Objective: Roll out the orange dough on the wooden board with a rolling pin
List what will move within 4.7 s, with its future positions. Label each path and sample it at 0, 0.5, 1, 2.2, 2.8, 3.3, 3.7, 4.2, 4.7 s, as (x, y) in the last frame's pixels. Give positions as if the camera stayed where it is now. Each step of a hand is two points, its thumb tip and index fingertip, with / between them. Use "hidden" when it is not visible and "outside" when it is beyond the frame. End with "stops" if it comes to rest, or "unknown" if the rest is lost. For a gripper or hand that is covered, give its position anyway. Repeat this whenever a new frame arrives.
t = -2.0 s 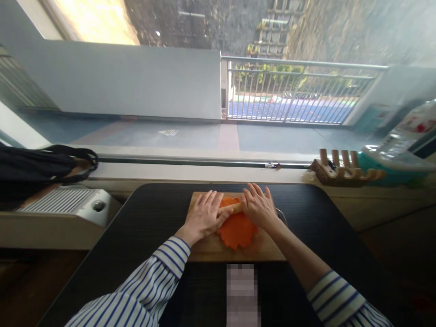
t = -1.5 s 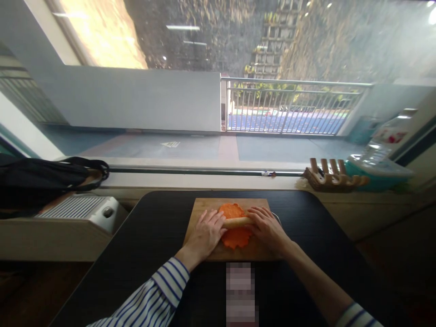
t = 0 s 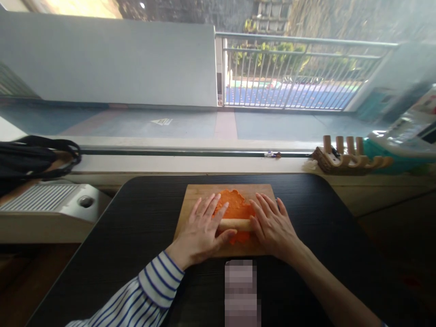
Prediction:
wooden rolling pin: (236, 224) (237, 211) (238, 213) (237, 211) (236, 212) (233, 205) (232, 201) (236, 216) (235, 218)
left hand: (232, 234)/(227, 205) (232, 207)/(223, 187) (233, 210)/(224, 190) (232, 204)/(224, 187) (233, 206)/(225, 187) (231, 191)/(222, 179) (228, 182)/(221, 174) (236, 218)/(226, 195) (237, 223)/(227, 196)
right hand: (253, 217)/(250, 202) (251, 194)/(248, 183) (252, 197)/(249, 187) (249, 194)/(247, 184) (249, 193)/(247, 184) (247, 183)/(244, 177) (245, 177)/(245, 175) (249, 203)/(247, 195) (249, 205)/(247, 197)

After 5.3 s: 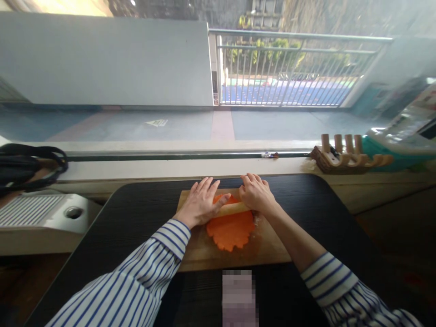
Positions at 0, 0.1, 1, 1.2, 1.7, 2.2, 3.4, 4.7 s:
wooden rolling pin: (231, 209) (231, 210) (233, 229) (232, 220) (230, 209) (232, 224) (227, 205) (225, 239)
left hand: (227, 198)/(219, 182) (227, 202)/(219, 184) (235, 242)/(225, 208) (233, 222)/(224, 197) (227, 198)/(219, 182) (233, 228)/(224, 203) (223, 191)/(215, 181) (211, 258)/(209, 245)
right hand: (242, 186)/(240, 180) (243, 188)/(240, 181) (248, 216)/(247, 204) (245, 202)/(244, 192) (242, 186)/(239, 180) (248, 208)/(245, 201) (237, 179)/(235, 176) (243, 236)/(241, 227)

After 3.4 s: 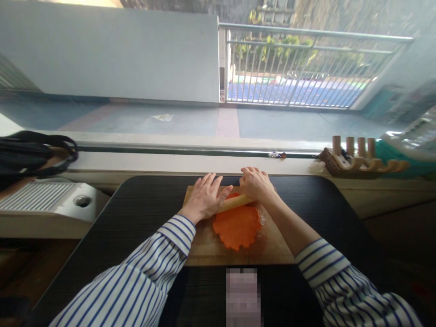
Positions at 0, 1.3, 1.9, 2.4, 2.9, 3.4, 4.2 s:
wooden rolling pin: (232, 203) (231, 236) (227, 230) (222, 234) (225, 221) (223, 222) (232, 213)
left hand: (230, 188)/(221, 178) (216, 254)/(214, 241) (205, 235)/(206, 222) (202, 242)/(201, 229) (216, 217)/(207, 198) (215, 218)/(206, 197) (223, 192)/(215, 180)
right hand: (243, 177)/(241, 174) (248, 234)/(247, 225) (243, 237)/(246, 229) (240, 237)/(243, 231) (238, 220)/(238, 208) (237, 224)/(237, 208) (237, 217)/(239, 199)

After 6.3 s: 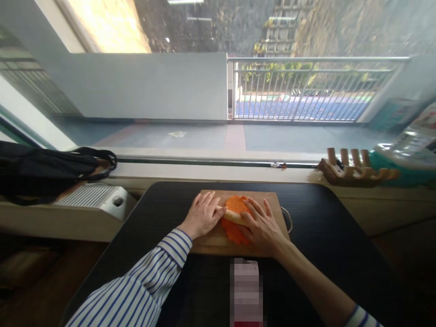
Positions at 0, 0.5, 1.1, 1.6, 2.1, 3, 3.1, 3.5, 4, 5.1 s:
wooden rolling pin: (234, 216) (242, 234) (237, 226) (238, 229) (242, 236) (243, 238) (242, 235) (242, 235) (244, 237) (243, 228)
left hand: (224, 209)/(219, 199) (234, 246)/(229, 236) (234, 228)/(223, 208) (236, 234)/(224, 208) (241, 253)/(229, 218) (239, 255)/(228, 222) (240, 252)/(228, 219) (241, 251)/(228, 218) (242, 251)/(229, 217) (241, 227)/(230, 206)
right hand: (240, 225)/(240, 215) (259, 233)/(251, 224) (246, 218)/(245, 201) (249, 221)/(248, 201) (254, 241)/(252, 214) (254, 247)/(255, 221) (252, 242)/(256, 217) (252, 242)/(256, 217) (252, 242)/(257, 217) (251, 225)/(256, 205)

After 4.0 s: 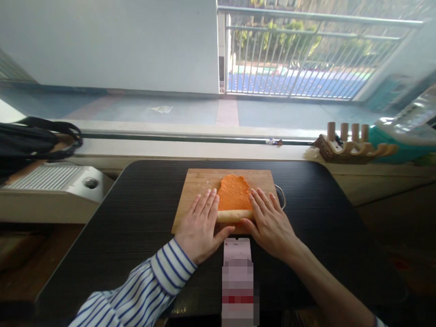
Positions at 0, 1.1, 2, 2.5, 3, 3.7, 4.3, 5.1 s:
wooden rolling pin: (235, 216) (234, 207) (236, 213) (237, 215) (238, 215) (237, 207) (237, 200) (235, 200)
left hand: (233, 230)/(218, 196) (232, 206)/(221, 185) (229, 214)/(223, 194) (229, 218)/(223, 196) (230, 215)/(224, 193) (231, 200)/(224, 183) (230, 189)/(223, 175) (228, 199)/(222, 182)
right hand: (244, 221)/(249, 195) (242, 204)/(248, 183) (246, 216)/(250, 192) (246, 222)/(251, 196) (247, 217)/(251, 193) (248, 200)/(250, 182) (246, 187)/(249, 173) (248, 186)/(247, 174)

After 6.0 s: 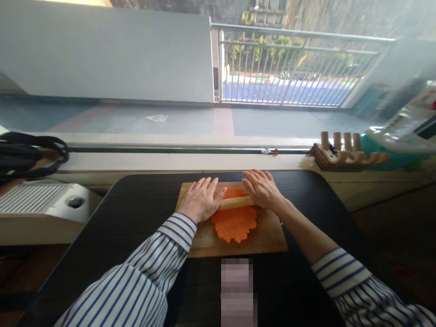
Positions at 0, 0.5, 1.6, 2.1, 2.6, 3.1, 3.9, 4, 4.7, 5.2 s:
wooden rolling pin: (233, 203) (233, 206) (230, 203) (230, 200) (228, 195) (228, 191) (227, 187) (227, 187) (228, 200) (228, 213)
left hand: (224, 190)/(216, 179) (224, 198)/(217, 184) (222, 189)/(216, 180) (220, 193)/(214, 183) (218, 184)/(212, 177) (217, 176)/(213, 173) (214, 166)/(211, 171) (215, 167)/(212, 172) (216, 191)/(213, 181) (217, 218)/(211, 197)
right hand: (245, 180)/(242, 173) (245, 187)/(243, 176) (243, 192)/(241, 179) (244, 186)/(240, 179) (240, 180)/(237, 172) (242, 172)/(238, 167) (243, 166)/(239, 165) (243, 167)/(240, 166) (242, 188)/(238, 180) (244, 216)/(241, 197)

